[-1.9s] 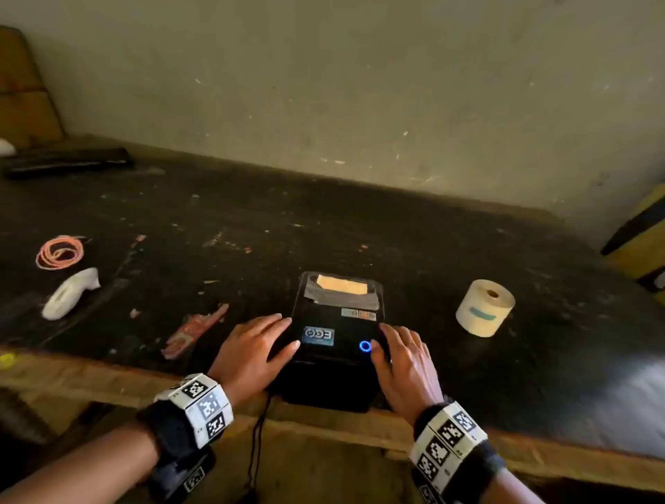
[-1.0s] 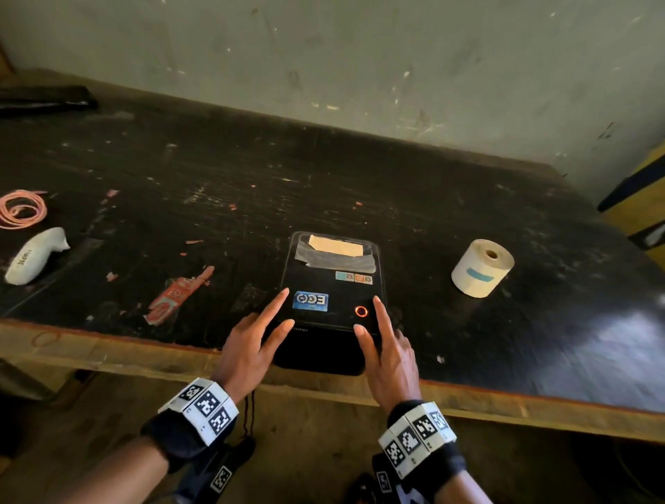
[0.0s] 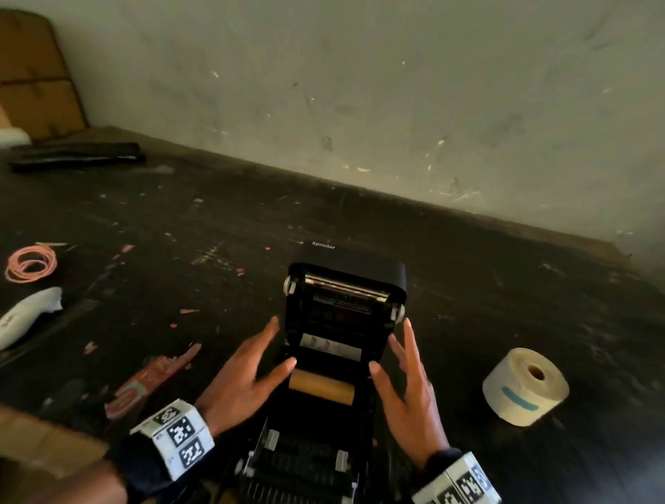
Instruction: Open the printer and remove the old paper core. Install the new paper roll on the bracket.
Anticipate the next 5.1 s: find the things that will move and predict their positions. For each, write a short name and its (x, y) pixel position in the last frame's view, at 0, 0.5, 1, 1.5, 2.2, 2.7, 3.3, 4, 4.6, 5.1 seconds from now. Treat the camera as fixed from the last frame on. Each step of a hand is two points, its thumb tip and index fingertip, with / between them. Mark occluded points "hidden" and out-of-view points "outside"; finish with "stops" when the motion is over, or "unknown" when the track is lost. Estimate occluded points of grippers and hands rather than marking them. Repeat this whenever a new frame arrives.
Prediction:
brown cardboard paper core: (322, 387) (327, 377) (461, 424) (546, 472) (552, 483) (508, 461) (514, 473) stops
white label paper roll: (525, 387) (525, 387) (525, 387) (525, 387) (525, 387) (525, 387) (519, 384) (535, 405) (541, 421) (542, 422)
black roll holder spindle: hidden (360, 389) (498, 441) (564, 478) (587, 494) outside stops
black spindle end guide plate: hidden (298, 354) (438, 388) (457, 440) hidden hidden hidden hidden hidden hidden
blue tape strip: (519, 399) (519, 399) (519, 399) (519, 399) (519, 399) (519, 399) (519, 400) (556, 398) (572, 431) (575, 435)
left hand: (295, 360)/(280, 314) (304, 379)/(306, 340) (447, 405)/(440, 372) (466, 450)/(450, 426) (557, 488)/(545, 458) (507, 469)/(494, 445) (508, 394)/(490, 376) (552, 410)/(534, 374) (543, 450)/(551, 414) (543, 445)/(551, 413)
right hand: (371, 369)/(409, 316) (352, 415)/(370, 354) (493, 461)/(489, 422) outside/(587, 473) outside/(602, 481) outside/(573, 498) (549, 407)/(535, 363) (578, 410)/(580, 381) (577, 421)/(573, 417) (577, 415)/(573, 417)

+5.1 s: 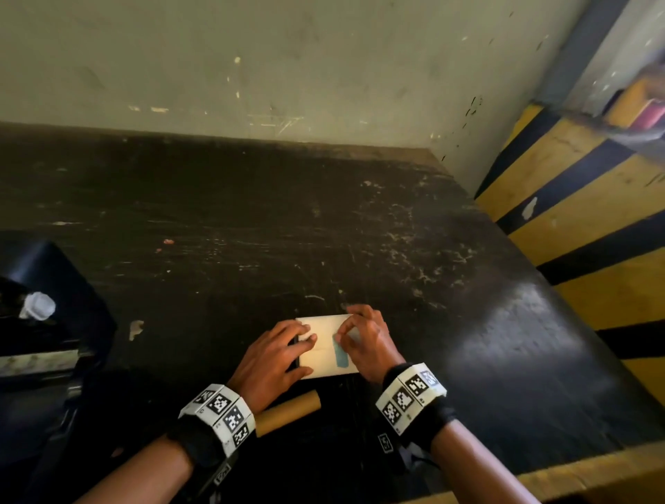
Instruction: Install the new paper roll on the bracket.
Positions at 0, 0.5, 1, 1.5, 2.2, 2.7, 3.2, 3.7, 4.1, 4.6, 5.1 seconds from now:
white label paper roll: (327, 346) (327, 333) (323, 334) (324, 339) (318, 346) (319, 344) (323, 340) (315, 347) stops
black roll holder spindle: (319, 432) (319, 432) (319, 432) (317, 440) (393, 361) (373, 357) (358, 343) hidden hidden hidden hidden
black spindle end guide plate: hidden hidden hidden hidden hidden hidden hidden hidden hidden (208, 433) (223, 390)
blue tape strip: (341, 352) (387, 396) (393, 411) stops
left hand: (308, 376)/(315, 341) (309, 339)/(312, 308) (308, 347)/(310, 314) (307, 360)/(310, 325) (287, 369)/(303, 337) (292, 369)/(308, 332) (311, 357)/(311, 306) (303, 377)/(292, 328) (264, 381)/(258, 340) (218, 445)/(202, 414) (227, 418)/(222, 419)
right hand: (339, 334)/(339, 336) (383, 382)/(386, 386) (394, 399)/(387, 388) (349, 434)/(362, 424) (423, 373)/(433, 372) (388, 366)/(394, 358) (365, 337)/(364, 307) (337, 343)/(336, 318) (334, 354)/(336, 324) (334, 352)/(336, 322) (332, 346)/(335, 319)

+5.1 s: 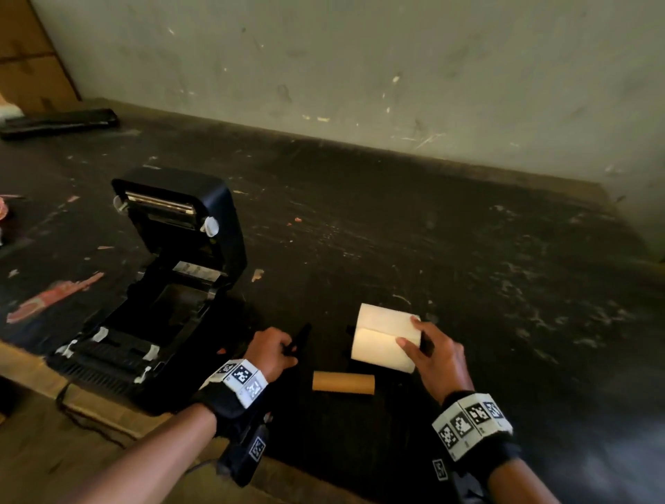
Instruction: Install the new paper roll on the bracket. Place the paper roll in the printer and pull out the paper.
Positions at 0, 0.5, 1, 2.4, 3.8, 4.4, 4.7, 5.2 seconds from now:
white label paper roll: (386, 338) (370, 322) (361, 316) (361, 318) (123, 276) (138, 293) stops
black spindle end guide plate: (299, 340) (329, 305) (334, 302) hidden hidden hidden hidden hidden
left hand: (295, 364)/(292, 361) (322, 316)/(330, 307) (324, 317)/(336, 293) (348, 314)/(349, 285) (98, 283)/(109, 244) (122, 299)/(136, 265) (121, 294)/(135, 262) (117, 292)/(130, 260)
right hand: (400, 340)/(411, 319) (384, 317)/(394, 306) (374, 310)/(386, 302) (373, 317)/(385, 303) (134, 287)/(164, 259) (150, 300)/(171, 276) stops

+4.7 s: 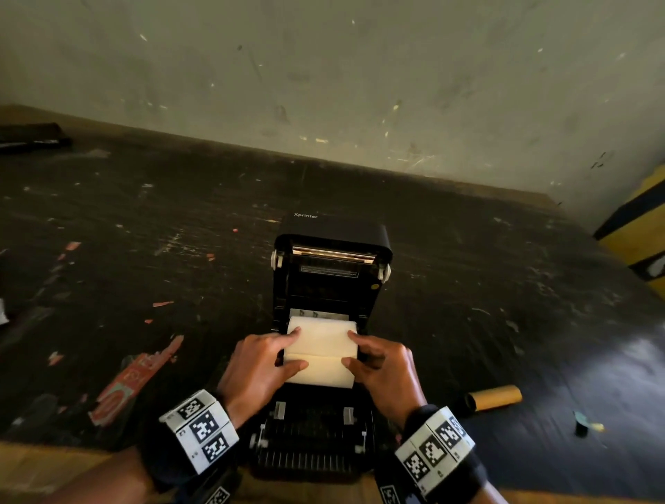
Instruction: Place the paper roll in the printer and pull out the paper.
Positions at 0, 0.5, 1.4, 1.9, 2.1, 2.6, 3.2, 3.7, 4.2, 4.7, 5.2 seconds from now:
left hand: (310, 359)/(299, 320) (308, 359)/(298, 319) (294, 382)/(300, 372) (291, 385)/(291, 378) (289, 391)/(286, 385) (284, 387)/(282, 378) (284, 392)/(280, 385) (285, 390)/(280, 380) (284, 393)/(281, 383) (297, 448)/(302, 426) (298, 452)/(295, 449)
right hand: (342, 359)/(347, 329) (344, 359)/(349, 330) (345, 388)/(336, 366) (345, 396)/(337, 375) (343, 393)/(346, 385) (340, 399)/(352, 390) (342, 395)/(352, 389) (345, 399)/(351, 388) (346, 399)/(353, 391) (330, 444)/(326, 431) (333, 456)/(333, 455)

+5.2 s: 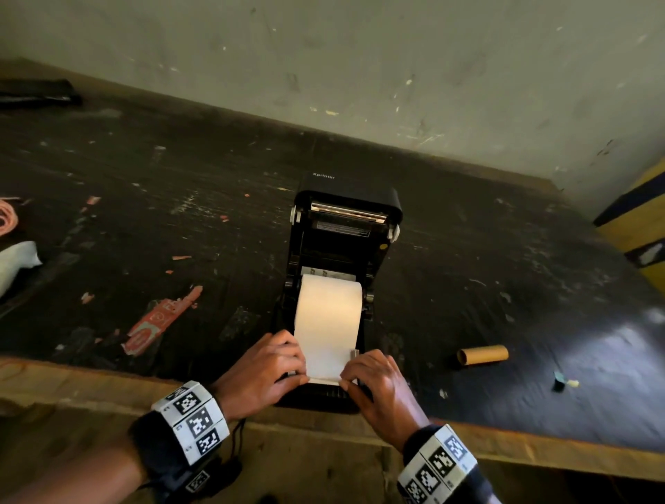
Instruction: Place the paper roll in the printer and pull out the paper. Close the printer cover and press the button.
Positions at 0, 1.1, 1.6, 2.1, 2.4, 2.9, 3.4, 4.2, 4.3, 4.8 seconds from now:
black label printer cover: (344, 221) (344, 221) (344, 221) (345, 221) (340, 274) (334, 319) (335, 327) stops
white label paper roll: (328, 308) outside stops
left hand: (312, 377)/(308, 378) (317, 372)/(312, 307) (330, 171)/(318, 135) (329, 197)/(323, 171) (323, 288)/(315, 251) (317, 381)/(301, 303) (313, 382)/(297, 312) stops
right hand: (342, 383)/(341, 384) (364, 391)/(379, 313) (382, 187)/(396, 163) (382, 211)/(385, 187) (376, 300)/(379, 258) (355, 376)/(373, 316) (350, 389)/(371, 325) stops

